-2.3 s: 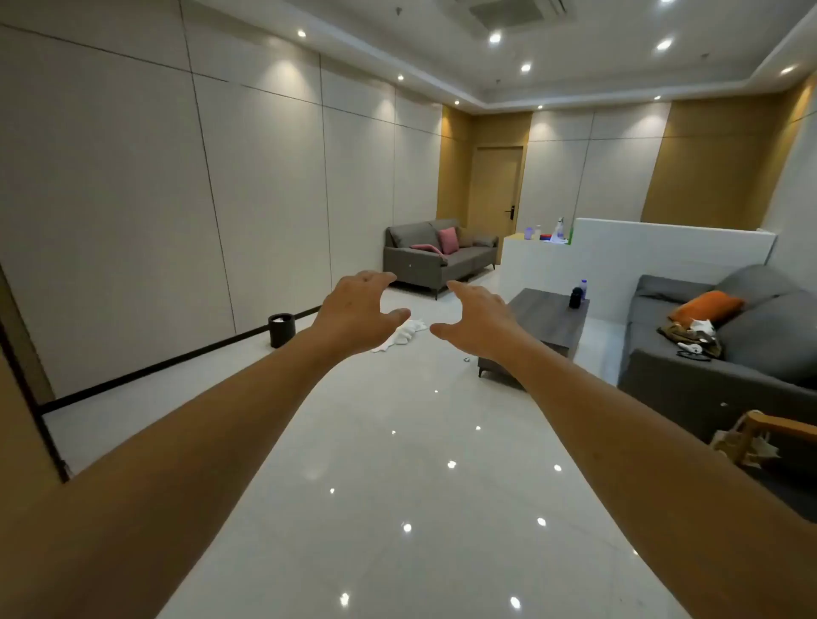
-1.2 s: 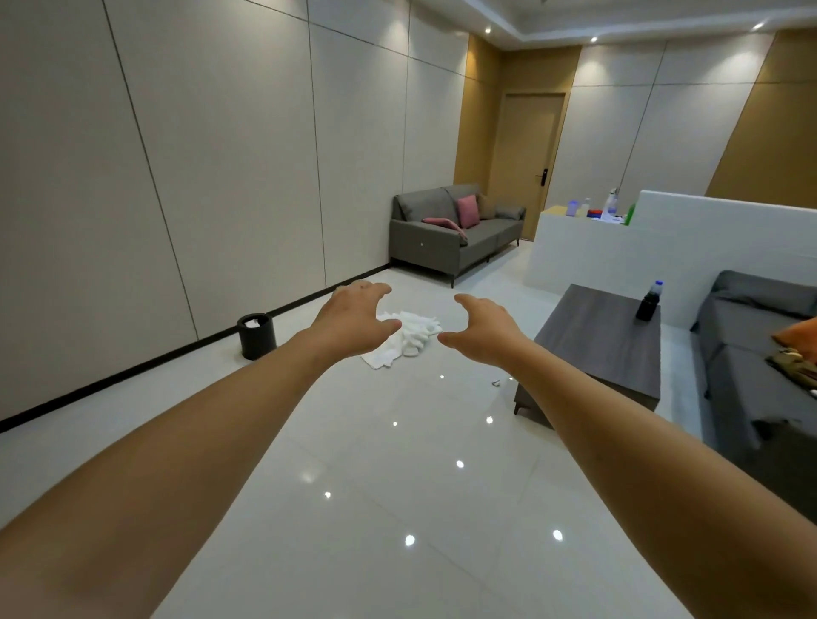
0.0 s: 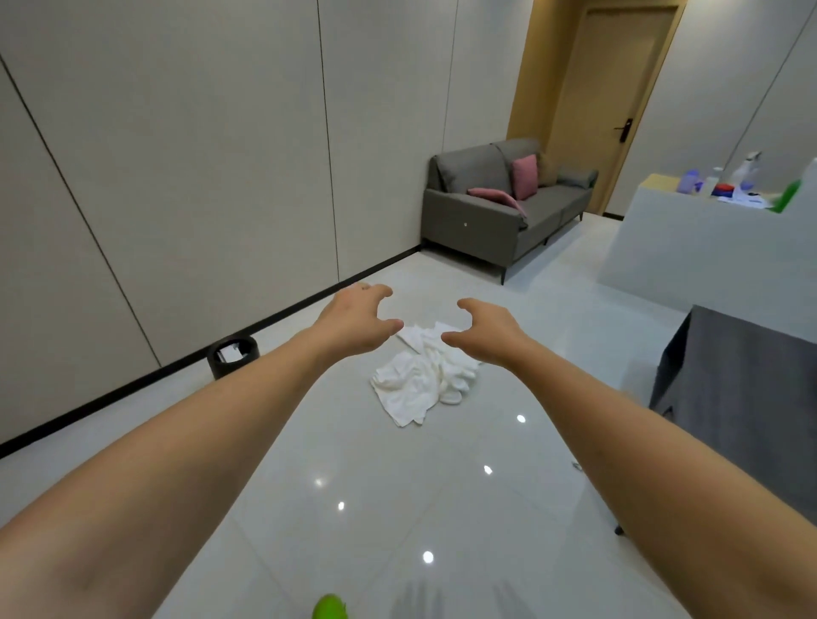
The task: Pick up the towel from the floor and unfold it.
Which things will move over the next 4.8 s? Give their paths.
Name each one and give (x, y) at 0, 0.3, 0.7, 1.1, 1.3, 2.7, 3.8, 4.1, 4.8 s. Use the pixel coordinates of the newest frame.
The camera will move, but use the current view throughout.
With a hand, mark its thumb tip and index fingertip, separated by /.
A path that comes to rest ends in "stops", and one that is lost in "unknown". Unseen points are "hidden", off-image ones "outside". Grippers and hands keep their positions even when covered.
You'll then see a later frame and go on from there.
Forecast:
white towel: (406, 387) (406, 387) (406, 387) (406, 387) (406, 387) (408, 352) (587, 271) (657, 304) outside
left hand: (399, 319)/(387, 288) (372, 280)/(367, 265) (375, 274)/(371, 265) (383, 276)/(378, 273) (381, 281)/(376, 280) (396, 338)/(398, 338) (597, 217)/(619, 209) (688, 232)/(689, 232) outside
right hand: (444, 333)/(459, 299) (406, 303)/(423, 287) (401, 290)/(416, 282) (405, 296)/(416, 296) (405, 301)/(414, 303) (412, 348)/(409, 345) (620, 216)/(615, 217) (695, 256)/(697, 255) outside

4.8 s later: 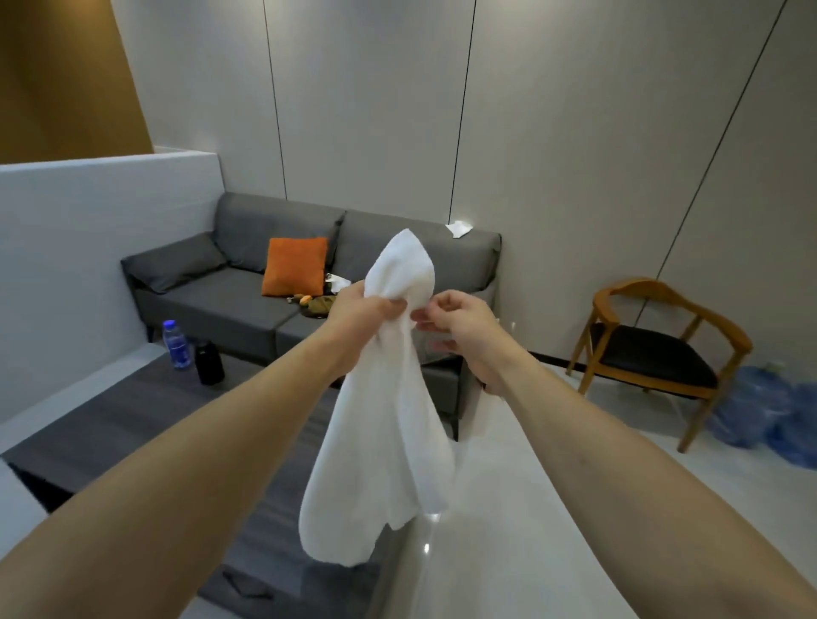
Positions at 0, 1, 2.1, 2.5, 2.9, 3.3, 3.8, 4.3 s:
white towel: (380, 415) (331, 300) (269, 355) (327, 369) (278, 352) (204, 282) (238, 274) (332, 366)
left hand: (402, 300)/(397, 290) (263, 221)/(253, 224) (218, 370)/(219, 371) (253, 381)/(255, 386) (158, 327)/(163, 327) (71, 209)/(68, 216) (155, 256)/(154, 260) (309, 410)/(306, 418)
right hand: (425, 304)/(424, 313) (335, 266)/(341, 262) (303, 323)/(297, 329) (319, 319)/(331, 320) (259, 272)/(261, 279) (217, 196)/(213, 201) (273, 231)/(266, 234) (363, 336)/(363, 341)

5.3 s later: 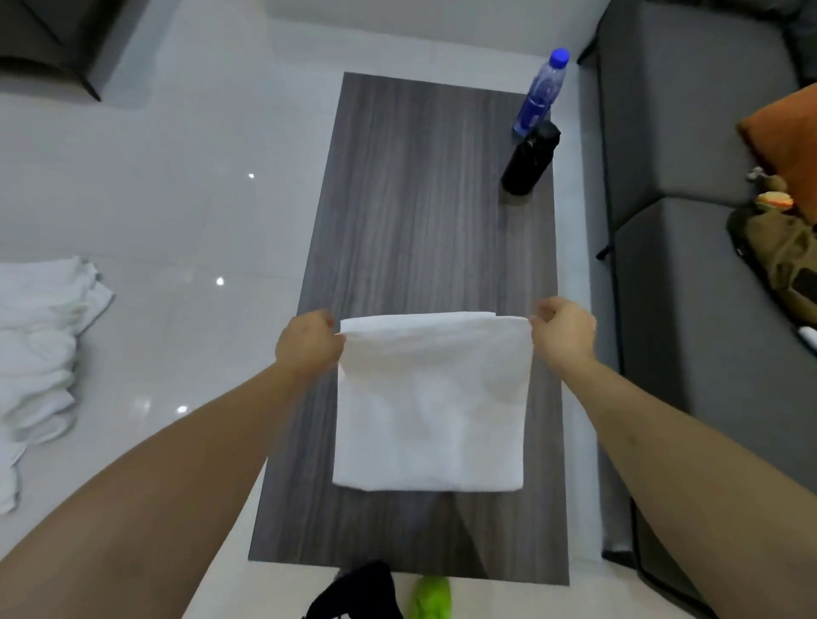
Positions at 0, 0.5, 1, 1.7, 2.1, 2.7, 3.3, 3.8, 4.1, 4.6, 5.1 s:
white towel: (431, 402) (422, 396) (425, 395) (441, 367) (452, 271) (506, 180) (530, 80) (465, 156) (333, 252) hidden hidden
left hand: (337, 335)/(333, 332) (344, 433)/(332, 430) (348, 477)/(340, 486) (325, 365)/(335, 344) (272, 189)/(268, 189) outside outside unknown
right hand: (539, 319)/(539, 309) (503, 434)/(513, 431) (500, 468)/(505, 467) (555, 392)/(535, 357) (623, 189)/(626, 195) outside outside outside outside unknown

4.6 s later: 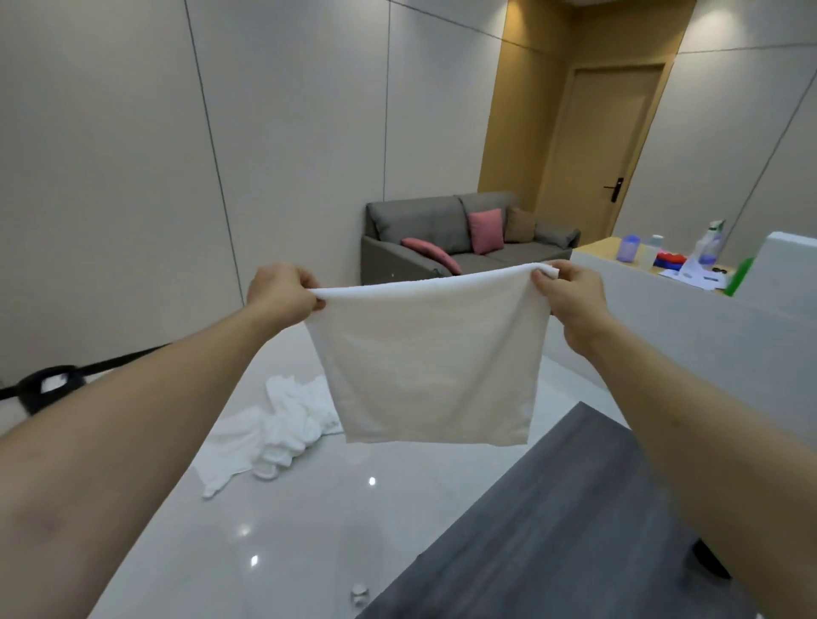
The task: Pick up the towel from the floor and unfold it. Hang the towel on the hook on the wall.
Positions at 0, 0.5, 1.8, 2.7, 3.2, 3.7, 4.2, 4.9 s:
white towel: (431, 364) (155, 380) outside hidden hidden hidden hidden hidden
left hand: (319, 302)/(319, 297) (102, 320)/(110, 278) outside unknown
right hand: (534, 272)/(529, 271) (167, 248)/(148, 249) outside unknown

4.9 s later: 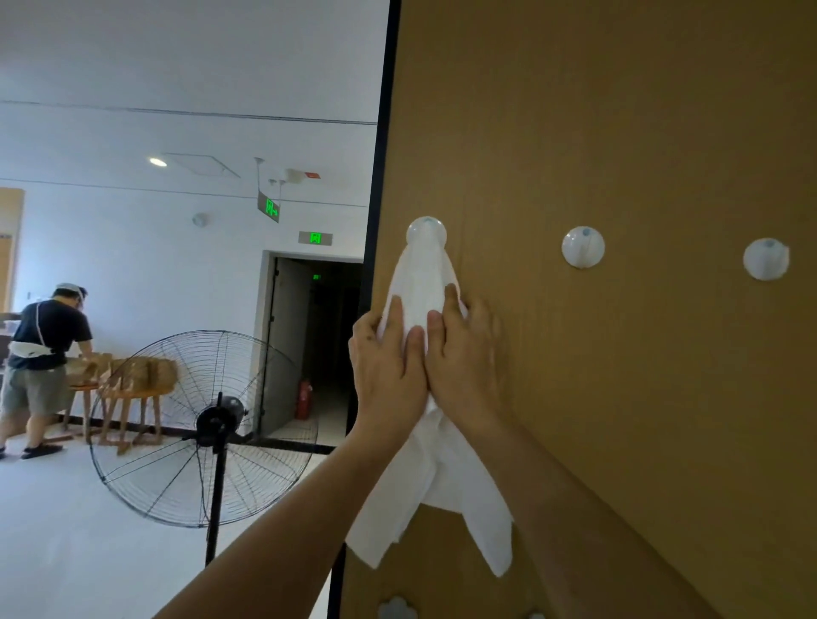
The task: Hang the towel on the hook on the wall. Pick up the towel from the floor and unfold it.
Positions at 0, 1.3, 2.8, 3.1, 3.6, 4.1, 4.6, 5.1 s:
white towel: (428, 402) (398, 389) hidden hidden hidden hidden hidden hidden
left hand: (413, 323)/(392, 299) (351, 569)/(332, 510) unknown
right hand: (433, 310)/(452, 284) (423, 604)/(465, 538) unknown

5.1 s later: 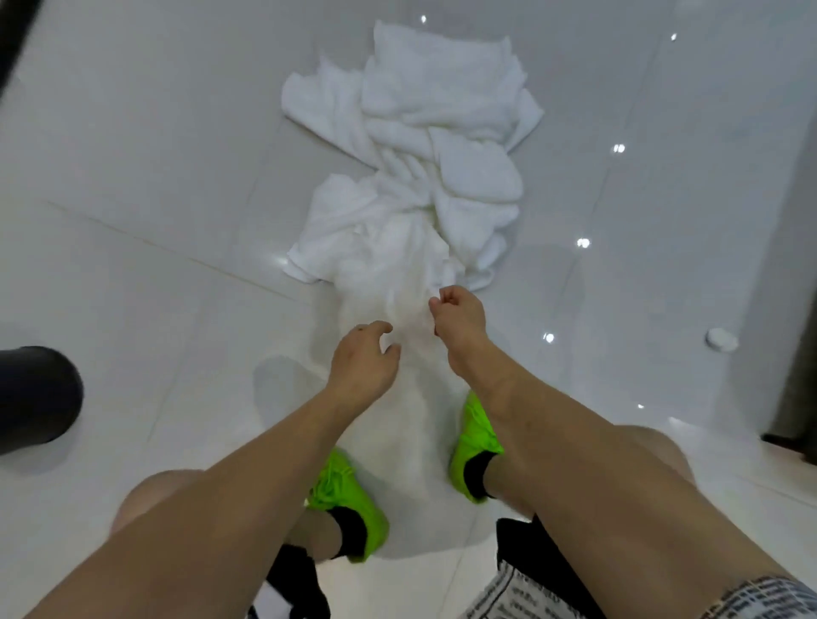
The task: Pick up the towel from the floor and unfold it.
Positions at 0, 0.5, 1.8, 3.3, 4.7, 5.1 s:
white towel: (389, 268) (640, 308) hidden hidden hidden hidden

